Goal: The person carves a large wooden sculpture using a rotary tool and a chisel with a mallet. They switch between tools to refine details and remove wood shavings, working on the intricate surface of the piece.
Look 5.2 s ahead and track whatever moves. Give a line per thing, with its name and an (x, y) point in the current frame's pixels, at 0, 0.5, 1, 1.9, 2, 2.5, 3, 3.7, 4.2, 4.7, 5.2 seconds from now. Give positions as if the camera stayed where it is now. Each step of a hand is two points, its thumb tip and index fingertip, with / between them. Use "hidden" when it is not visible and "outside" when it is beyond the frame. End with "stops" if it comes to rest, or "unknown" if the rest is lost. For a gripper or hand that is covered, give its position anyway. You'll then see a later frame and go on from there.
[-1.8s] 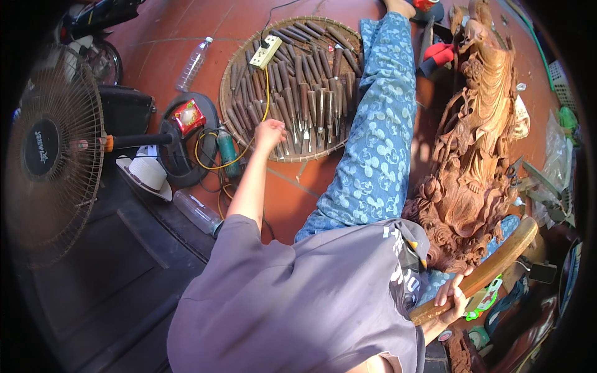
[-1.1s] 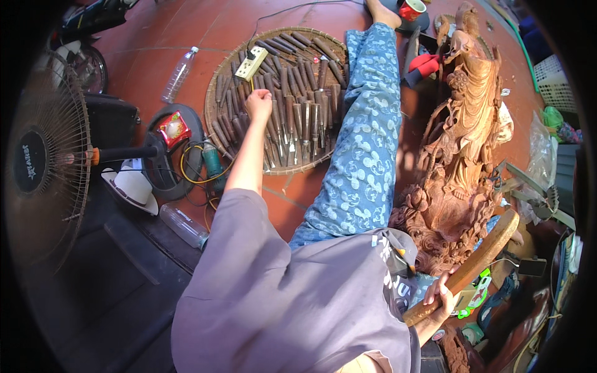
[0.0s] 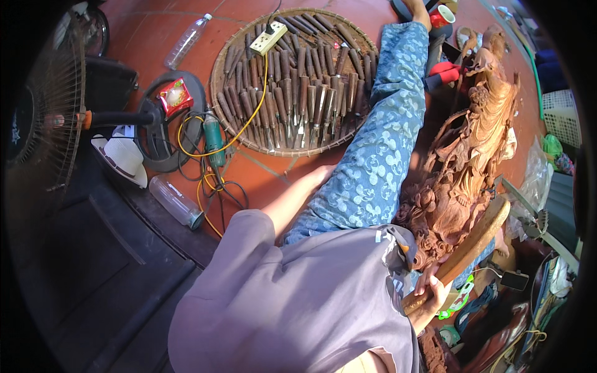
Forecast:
curved wooden mallet: (464, 256) (459, 267) (465, 285) (526, 210) (532, 200) (532, 187) (518, 179) (529, 185) (526, 189) (526, 191) (537, 201)
wood-handled chisel: hidden hidden (268, 70) (514, 191) (506, 186) (498, 176) (496, 176) (496, 178) (492, 176) (499, 187) (497, 170)
left hand: (344, 165)/(352, 169) (322, 89)/(307, 86) (284, 75)/(272, 69) (544, 188)/(534, 200) (532, 180)/(523, 191) (513, 172)/(499, 177) (509, 170)/(493, 178) (510, 173)/(490, 179) (508, 170)/(486, 178) (512, 182)/(494, 188) (513, 165)/(493, 171)
right hand: (435, 278)/(442, 261) (429, 287)/(438, 271) (440, 297)/(453, 286) (470, 247)/(488, 234) (461, 249)/(479, 235) (438, 251)/(457, 234) (439, 248)/(458, 232) (441, 248)/(460, 234) (439, 249)/(459, 234) (438, 251)/(458, 236) (443, 252)/(464, 237)

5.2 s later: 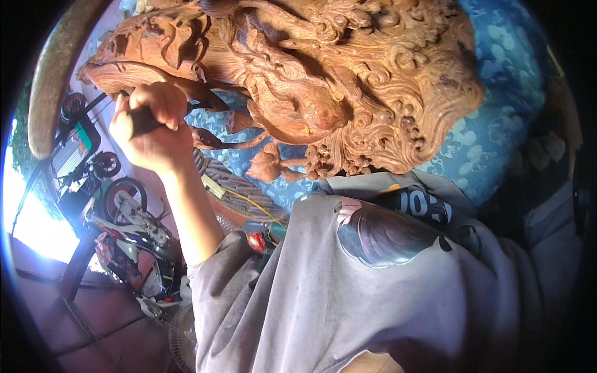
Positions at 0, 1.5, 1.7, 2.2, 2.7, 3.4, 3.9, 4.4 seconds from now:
curved wooden mallet: (54, 70) (249, 114) (255, 106) (276, 108) (276, 109) (261, 109) (277, 123) (271, 120)
wood-handled chisel: (149, 118) hidden hidden hidden hidden (166, 108) hidden hidden
left hand: (115, 109)/(156, 121) (181, 71)/(166, 61) (188, 70)/(163, 61) (182, 69)/(165, 55) (189, 69)/(171, 55) (125, 100)/(159, 85) (199, 86)/(179, 74) (204, 86)/(182, 75)
right hand: (355, 160)/(335, 77) (338, 169)/(319, 101) (347, 165)/(332, 103) (348, 164)/(342, 112) (344, 164)/(339, 112) (340, 173)/(333, 120) (356, 172)/(342, 119) (349, 171)/(344, 116)

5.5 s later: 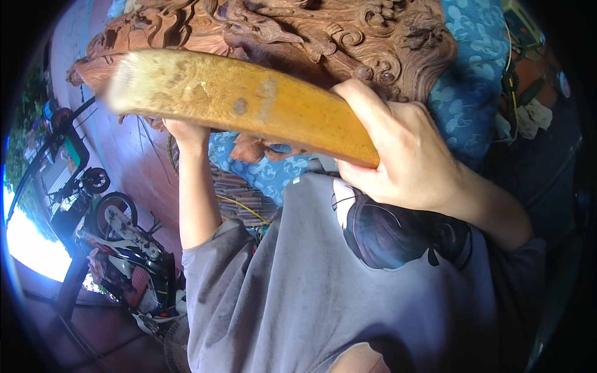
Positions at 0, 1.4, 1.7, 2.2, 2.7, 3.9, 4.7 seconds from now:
curved wooden mallet: (257, 101) (271, 236) (238, 208) (235, 187) (256, 179) (494, 78) (497, 80)
wood-handled chisel: hidden (160, 129) (174, 121) (200, 112) (169, 113) (230, 111) (201, 154)
left hand: (149, 107)/(162, 84) (132, 111)/(177, 132) (147, 98)/(191, 121) (176, 84)/(213, 117) (153, 137)/(188, 142) (241, 111)/(206, 93) (192, 112)/(200, 99)
right hand: (347, 157)/(333, 92) (344, 223)/(339, 192) (335, 221)/(334, 172) (329, 208)/(336, 155) (329, 206)/(321, 149) (481, 93)/(484, 91) (485, 101)/(483, 96)

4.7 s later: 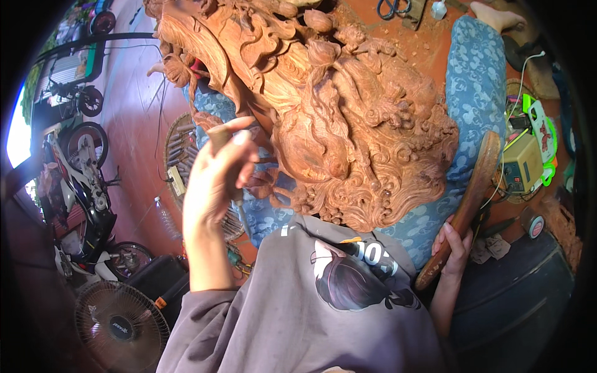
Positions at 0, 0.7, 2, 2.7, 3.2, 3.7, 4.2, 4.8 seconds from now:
wood-handled chisel: (229, 168) (226, 190) (191, 202) (214, 217) hidden hidden hidden hidden
wood-handled chisel: hidden hidden hidden hidden hidden (231, 212) (166, 209) (164, 23)
left hand: (245, 135)/(249, 122) (237, 185)/(227, 194) (195, 193)/(196, 189) (220, 205)/(220, 208) (218, 208)/(216, 210) (233, 207)/(230, 212) (164, 194)/(174, 194) outside
right hand: (449, 225)/(449, 220) (451, 222)/(451, 218) (449, 211)/(451, 215) (457, 203)/(458, 209) (460, 201)/(462, 209) (449, 206)/(455, 213) (443, 215)/(447, 218) (444, 218)/(449, 219)

